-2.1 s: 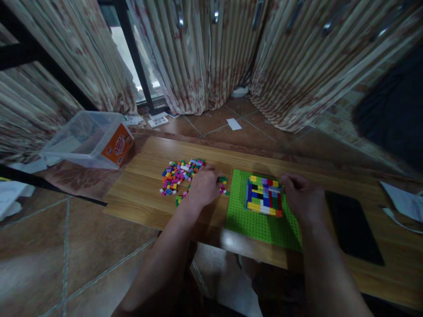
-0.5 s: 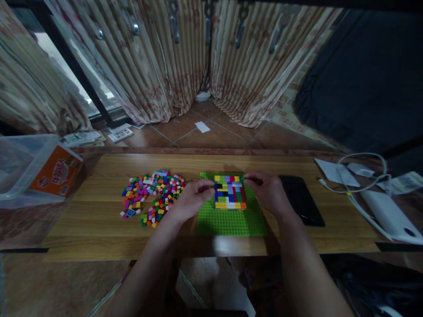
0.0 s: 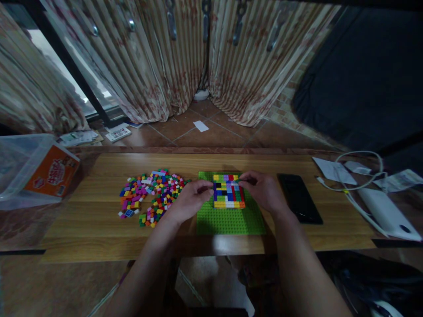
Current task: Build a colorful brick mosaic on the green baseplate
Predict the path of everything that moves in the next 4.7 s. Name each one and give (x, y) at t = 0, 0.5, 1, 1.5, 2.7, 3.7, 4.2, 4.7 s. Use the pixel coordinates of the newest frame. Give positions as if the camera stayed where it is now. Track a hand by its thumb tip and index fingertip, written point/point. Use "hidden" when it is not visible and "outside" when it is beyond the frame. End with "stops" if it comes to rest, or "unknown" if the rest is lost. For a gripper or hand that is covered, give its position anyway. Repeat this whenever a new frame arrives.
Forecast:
small green brick: hidden hidden hidden hidden hidden hidden (201, 186) (210, 187)
left hand: (216, 192)/(216, 191) (216, 193)/(217, 191) (215, 194)/(217, 191) (215, 194)/(217, 192) (174, 199)/(185, 196) (176, 190)/(182, 190) (202, 190)/(203, 178) (211, 191)/(211, 175)
right hand: (239, 182)/(239, 182) (242, 178)/(243, 178) (235, 177)/(234, 175) (235, 177)/(234, 177) (239, 170)/(237, 175) (238, 169)/(236, 173) (212, 184)/(210, 183) (212, 191)/(212, 191)

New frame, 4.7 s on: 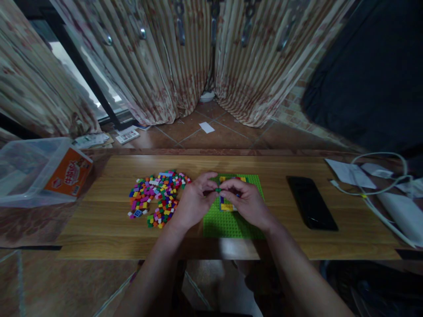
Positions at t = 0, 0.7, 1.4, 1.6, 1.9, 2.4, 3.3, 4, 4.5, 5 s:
left hand: (218, 193)/(219, 177) (215, 193)/(217, 185) (215, 195)/(218, 191) (215, 196)/(217, 191) (215, 196)/(218, 191) (216, 195)/(219, 189) (215, 190)/(215, 186) (216, 191)/(215, 188) (203, 254)/(200, 241) (206, 285)/(205, 270)
right hand: (220, 193)/(219, 193) (253, 183)/(253, 181) (249, 186)/(249, 186) (248, 186)/(250, 187) (248, 186)/(250, 185) (272, 177)/(271, 179) (294, 198)/(322, 198) (295, 198)/(321, 196) (321, 201)/(324, 196) (330, 187)/(323, 197)

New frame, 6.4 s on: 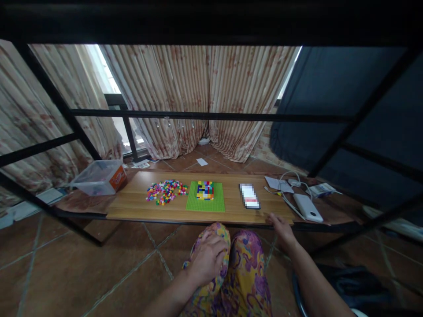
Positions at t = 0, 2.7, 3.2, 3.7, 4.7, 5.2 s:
left hand: (224, 252)/(229, 254) (230, 264)/(234, 260) (185, 241)/(191, 243) (156, 185)/(152, 181) (153, 182)/(157, 182) (154, 183)/(158, 183)

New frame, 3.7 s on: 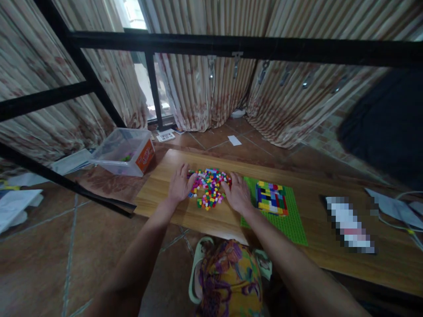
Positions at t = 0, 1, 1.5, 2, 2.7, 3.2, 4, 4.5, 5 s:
long light blue brick: hidden hidden hidden hidden (223, 175) (271, 186) (353, 186) (301, 188) (273, 187)
pile of loose colorful bricks: (209, 188) (209, 190) (209, 191) (209, 190) (213, 188) (246, 185) stops
left hand: (195, 175)/(189, 166) (193, 171)/(196, 170) (195, 172)/(197, 172) (198, 174)/(198, 172) (205, 175)/(203, 171) (278, 191)/(270, 199) (247, 168)/(246, 173) (265, 183)/(263, 186) (267, 185)/(267, 191)
right hand: (223, 182)/(230, 174) (208, 170)/(205, 170) (209, 172)/(207, 172) unknown

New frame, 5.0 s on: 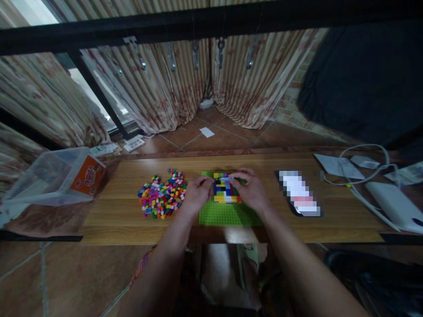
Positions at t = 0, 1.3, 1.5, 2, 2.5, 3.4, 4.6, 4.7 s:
long light blue brick: (225, 179) (237, 183) (234, 185) (234, 182) stops
left hand: (213, 180)/(215, 186) (218, 187)/(218, 185) (220, 186)/(220, 187) (221, 186)/(222, 189) (221, 186)/(223, 189) (223, 186)/(224, 190) (223, 181)/(223, 184) (222, 181)/(223, 183)
right hand: (231, 179)/(229, 177) (241, 184)/(242, 182) (240, 185)/(239, 184) (239, 184)/(238, 183) (238, 184)/(237, 183) (235, 180)/(237, 179) stops

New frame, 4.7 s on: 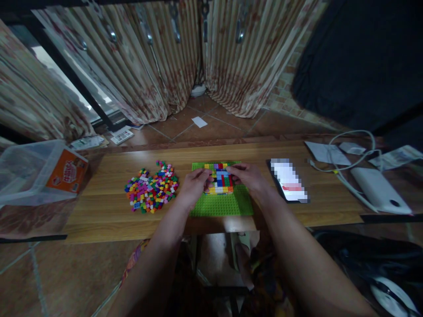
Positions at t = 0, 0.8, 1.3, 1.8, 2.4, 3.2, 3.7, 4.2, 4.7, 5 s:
long light blue brick: (221, 173) (212, 172) (213, 170) (216, 168) (209, 177) (182, 198) hidden hidden hidden hidden
small green brick: hidden hidden hidden hidden hidden (177, 179) (200, 177) (222, 168) stops
left hand: (212, 172)/(213, 174) (203, 168)/(204, 172) (203, 170)/(204, 173) (202, 170)/(204, 174) (188, 177)/(194, 175) (179, 181)/(185, 172) (197, 183)/(204, 172) (200, 180)/(206, 170) (199, 181)/(206, 173) (198, 182)/(206, 173)
right hand: (225, 168)/(227, 170) (217, 171)/(214, 171) (216, 170)/(214, 168) (220, 168)/(218, 169) (215, 180)/(210, 179) (189, 182)/(184, 183) (201, 179)/(196, 182) (224, 166)/(222, 167) stops

